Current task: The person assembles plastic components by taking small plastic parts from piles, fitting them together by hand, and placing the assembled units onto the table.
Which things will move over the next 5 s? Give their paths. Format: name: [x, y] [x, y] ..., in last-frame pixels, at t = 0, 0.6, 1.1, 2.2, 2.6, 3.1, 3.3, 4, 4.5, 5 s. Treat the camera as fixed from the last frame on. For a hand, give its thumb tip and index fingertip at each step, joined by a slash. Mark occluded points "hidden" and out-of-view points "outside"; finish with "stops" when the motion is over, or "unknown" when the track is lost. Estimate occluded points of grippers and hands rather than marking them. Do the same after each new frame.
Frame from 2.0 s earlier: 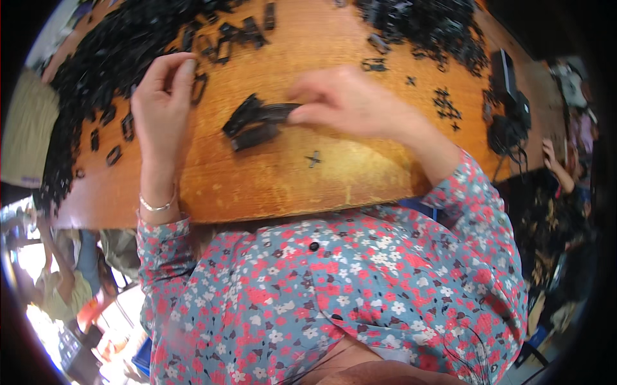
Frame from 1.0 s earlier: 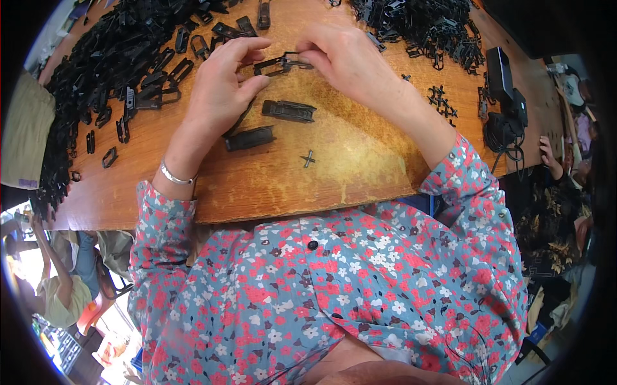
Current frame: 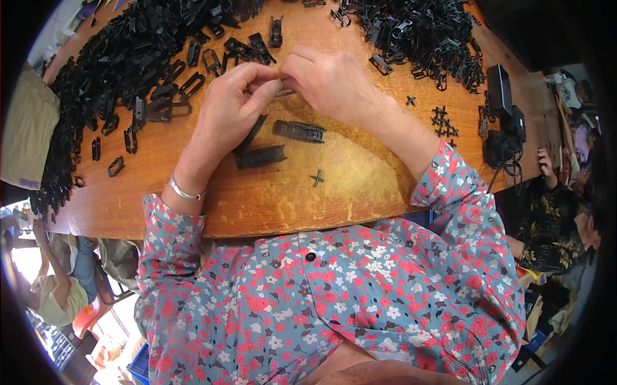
black plastic oval frame: [282, 88] [280, 64] [274, 75] [260, 87] [277, 67] [280, 76] [287, 71] hidden hidden hidden
black plastic buckle shell: [240, 49] [240, 49] [239, 43] [233, 48] [256, 46] [268, 61] [273, 61] [268, 74] [276, 107] [256, 98]
left hand: [275, 90]/[275, 74] [263, 60]/[264, 66] [250, 42]/[237, 41] [227, 48]/[222, 41] [252, 52]/[255, 39] [270, 72]/[272, 48] [281, 77]/[279, 50] [251, 43]/[276, 37] [244, 46]/[298, 55] [231, 45]/[259, 53]
right hand: [289, 82]/[295, 77] [288, 67]/[276, 59] [276, 71]/[272, 69] [253, 80]/[249, 81] [279, 67]/[272, 60] [279, 86]/[285, 72] [281, 88]/[294, 67] [268, 89]/[264, 78] [257, 117]/[257, 106] [263, 102]/[268, 114]

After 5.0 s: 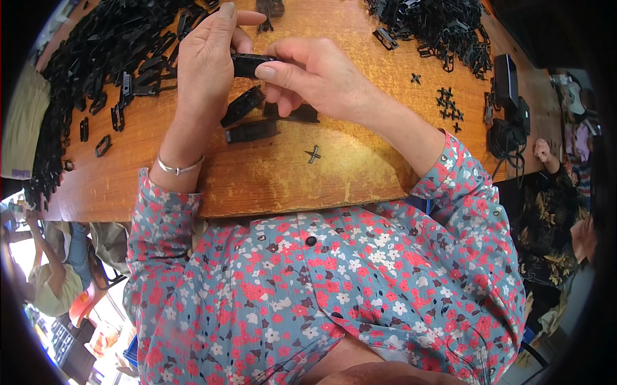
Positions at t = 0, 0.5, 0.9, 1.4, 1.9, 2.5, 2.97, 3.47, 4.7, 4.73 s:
black plastic buckle shell: [251, 65] [265, 75] stops
black plastic oval frame: hidden [216, 19] [213, 21] [209, 20] [227, 17] [281, 44] [275, 47] [277, 46] [274, 23] [272, 23]
small black plastic clip insert: [386, 38] [379, 37] [375, 35] [338, 44] [325, 56] [295, 40] [281, 44] hidden hidden hidden
black plastic buckle shell: [266, 11] [266, 11] [266, 11] [266, 11] [266, 11] [266, 11] [266, 11] [266, 11] [251, 15] [250, 15]
left hand: [226, 12]/[255, 22] [258, 40]/[261, 48] [211, 34]/[207, 23] [212, 27]/[206, 18] [220, 31]/[218, 27] [270, 52]/[276, 20] [275, 52]/[280, 14] [270, 35]/[272, 32] [251, 23]/[249, 9] [251, 23]/[249, 9]
right hand: [258, 71]/[263, 85] [318, 33]/[329, 35] [375, 41]/[382, 33] [339, 52]/[342, 40] [324, 52]/[328, 47] [302, 38]/[305, 31] [289, 43]/[295, 34] [280, 35]/[282, 39] [283, 24]/[273, 23] [281, 28]/[272, 23]

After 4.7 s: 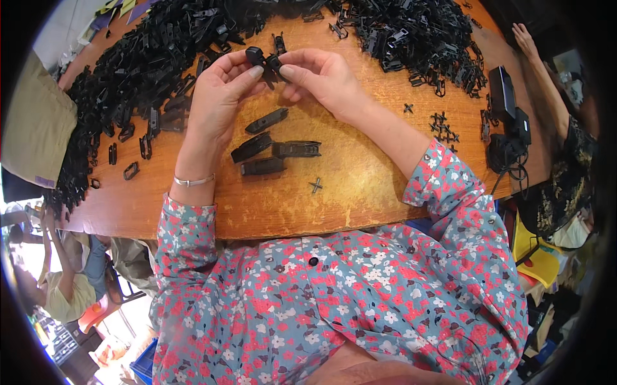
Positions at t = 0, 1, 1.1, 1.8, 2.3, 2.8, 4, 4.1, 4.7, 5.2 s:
black plastic buckle shell: [256, 61] [269, 61] [270, 61] [268, 108] [250, 103] [260, 120] stops
black plastic oval frame: hidden hidden hidden hidden hidden hidden hidden hidden [234, 60] [220, 42]
left hand: [258, 68]/[256, 54] [278, 72]/[275, 53] [280, 72]/[278, 54] [248, 53]/[295, 60] [226, 52]/[250, 56] [242, 54]/[254, 63] [214, 73]/[220, 57] [216, 73]/[222, 58] [225, 64]/[229, 50] [212, 48]/[217, 40]
right hand: [283, 71]/[276, 66] [271, 96]/[281, 66] [268, 91]/[276, 61] [262, 109]/[256, 98] [258, 107]/[271, 121] [281, 118]/[287, 105] [316, 53]/[317, 47] [320, 52]/[321, 45] [322, 54]/[325, 49] [323, 61]/[323, 53]

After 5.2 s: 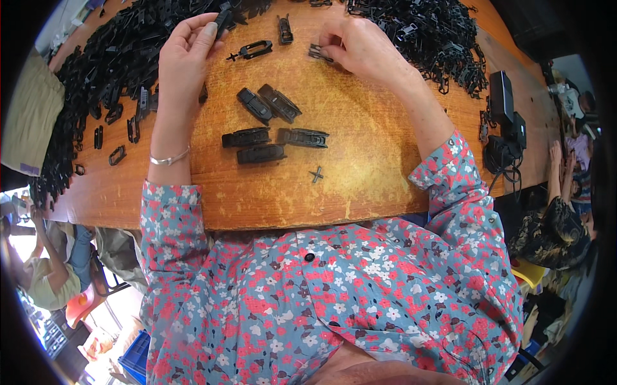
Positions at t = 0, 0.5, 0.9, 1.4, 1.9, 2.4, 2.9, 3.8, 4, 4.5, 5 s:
black plastic oval frame: [223, 21] [274, 65] [279, 69] [289, 59] [319, 18] [311, 20] [284, 38] [293, 45] hidden hidden hidden
small black plastic clip insert: [321, 53] [285, 62] [285, 67] hidden hidden hidden hidden hidden hidden hidden hidden
black plastic buckle shell: [285, 30] [285, 30] [285, 30] [285, 30] [285, 30] [276, 13] [267, 25] [277, 34] [270, 52] [284, 77] [257, 74]
left hand: [213, 26]/[219, 18] [262, 46]/[285, 48] [269, 44]/[287, 60] [277, 52]/[279, 55] [270, 24]/[285, 12] [276, 15]/[276, 8] [268, 34]/[269, 24] [290, 45]/[290, 29] [253, 11]/[271, 12] [268, 23]/[311, 43] [227, 20]/[254, 27]
right hand: [328, 50]/[329, 42] [292, 60]/[294, 51] [290, 65]/[296, 56] [288, 37]/[291, 50] [333, 11]/[312, 20] [325, 15]/[305, 20] [289, 44]/[286, 35] [274, 61]/[280, 39] [273, 63]/[272, 49] [265, 87]/[261, 74] [264, 78]/[261, 84]

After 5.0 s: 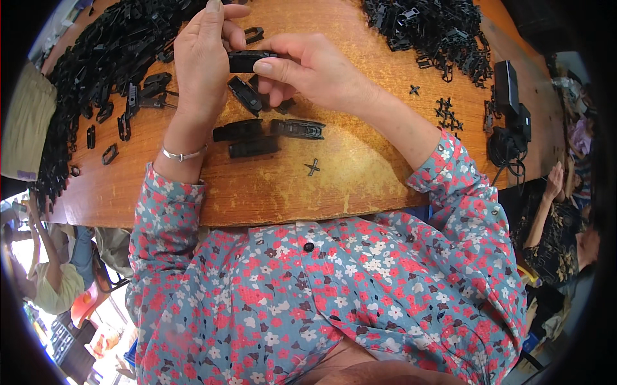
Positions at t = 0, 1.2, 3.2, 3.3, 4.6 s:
black plastic buckle shell: [249, 62] [251, 116] hidden hidden hidden
black plastic oval frame: [251, 36] [275, 25] [272, 34] [271, 34] [296, 81]
left hand: [215, 7]/[245, 13] [259, 38]/[258, 23] [242, 31]/[245, 21] [250, 34]/[254, 25] [248, 35]/[253, 32]
right hand: [255, 66]/[253, 73] [313, 35]/[305, 9] [272, 29]/[268, 44] [273, 29]/[268, 46] [353, 53]/[354, 43]

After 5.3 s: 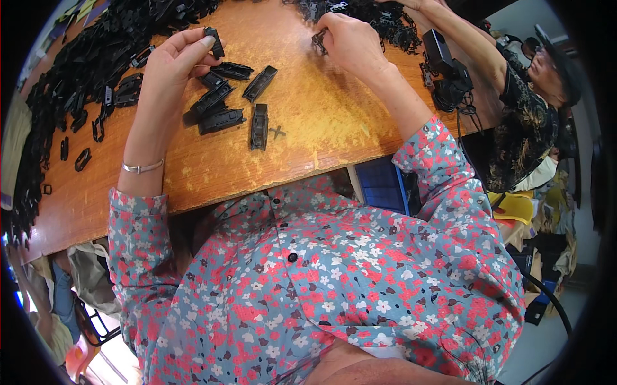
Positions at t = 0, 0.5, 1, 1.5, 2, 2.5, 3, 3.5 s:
black plastic buckle shell: [214, 42] [249, 54] [249, 51] [246, 35] [254, 35] [255, 40] [292, 42] [284, 62]
small black plastic clip insert: [319, 41] [295, 41] [263, 48] [272, 26] [265, 42] hidden hidden hidden
left hand: [210, 39]/[214, 37] [245, 53]/[254, 46] [245, 51]/[249, 42] [233, 33]/[249, 28] [246, 39]/[258, 28] [247, 37]/[262, 24] [211, 90]/[208, 75] [157, 77]/[159, 66]
right hand: [322, 35]/[324, 28] [304, 40]/[301, 44] [270, 53]/[268, 47] [280, 29]/[277, 33] [266, 38]/[270, 36] [256, 46]/[261, 48] [296, 36]/[276, 44] [283, 60]/[276, 67]

